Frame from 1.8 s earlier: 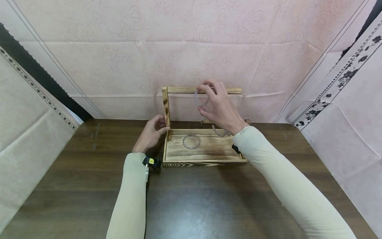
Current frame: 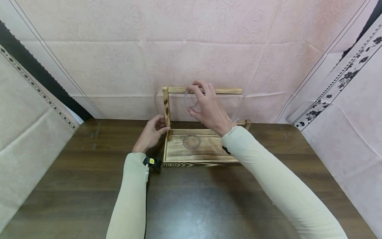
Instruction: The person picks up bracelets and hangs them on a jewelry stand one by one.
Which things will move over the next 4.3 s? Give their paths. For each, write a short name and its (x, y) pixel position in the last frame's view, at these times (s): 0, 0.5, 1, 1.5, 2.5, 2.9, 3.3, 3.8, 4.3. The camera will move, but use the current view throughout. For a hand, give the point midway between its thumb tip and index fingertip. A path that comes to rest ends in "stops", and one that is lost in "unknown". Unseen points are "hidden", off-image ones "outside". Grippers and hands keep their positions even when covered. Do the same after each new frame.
right hand: (186, 100) (185, 100) (184, 99) (185, 100) (191, 107) (190, 112) (190, 117) (192, 125) (188, 132)

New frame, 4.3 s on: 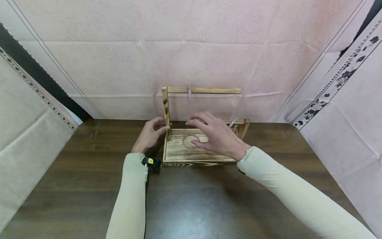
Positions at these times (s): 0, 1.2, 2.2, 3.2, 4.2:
right hand: (188, 132) (179, 140) (179, 146) (182, 147) (184, 150)

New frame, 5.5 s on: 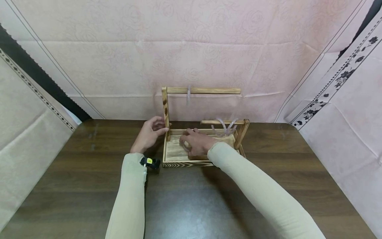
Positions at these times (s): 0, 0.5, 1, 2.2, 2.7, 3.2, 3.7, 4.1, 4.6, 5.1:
right hand: (183, 151) (183, 152) (183, 152) (185, 147) (184, 148) (184, 148) (185, 149) (186, 150) (187, 150) (190, 148)

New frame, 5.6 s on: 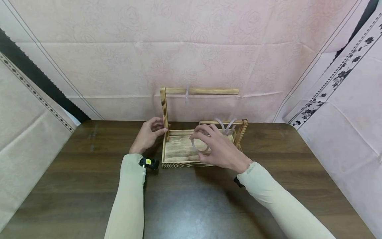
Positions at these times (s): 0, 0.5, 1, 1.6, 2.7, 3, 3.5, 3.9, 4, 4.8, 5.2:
translucent pale pink bangle: (200, 143) (204, 139) (208, 134) (213, 131) (217, 126) (218, 122) (222, 119) (224, 115) (224, 114) (228, 111) (230, 108)
right hand: (194, 146) (197, 142) (201, 136) (207, 132) (211, 125) (212, 122) (215, 118) (217, 114) (217, 113) (220, 109) (223, 107)

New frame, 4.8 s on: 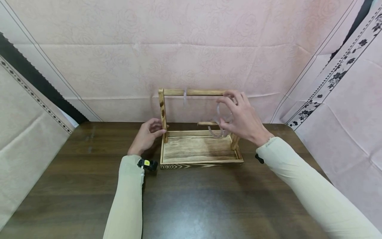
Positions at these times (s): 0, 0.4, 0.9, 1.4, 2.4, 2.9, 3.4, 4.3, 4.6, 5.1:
translucent pale pink bangle: (225, 112) (227, 109) (229, 106) (231, 104) (231, 102) (229, 101) (225, 100) (221, 100) (220, 100) (217, 100)
right hand: (218, 110) (220, 108) (222, 104) (224, 103) (224, 102) (222, 101) (219, 101) (214, 101) (213, 101) (211, 102)

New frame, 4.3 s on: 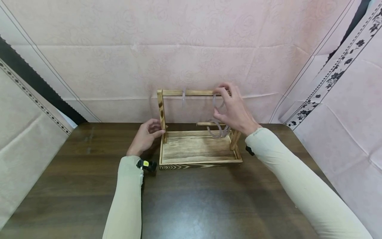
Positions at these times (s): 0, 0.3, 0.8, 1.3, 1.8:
translucent pale pink bangle: (220, 100) (218, 100) (215, 100) (213, 101) (211, 101)
right hand: (213, 102) (212, 102) (209, 102) (206, 102) (205, 102)

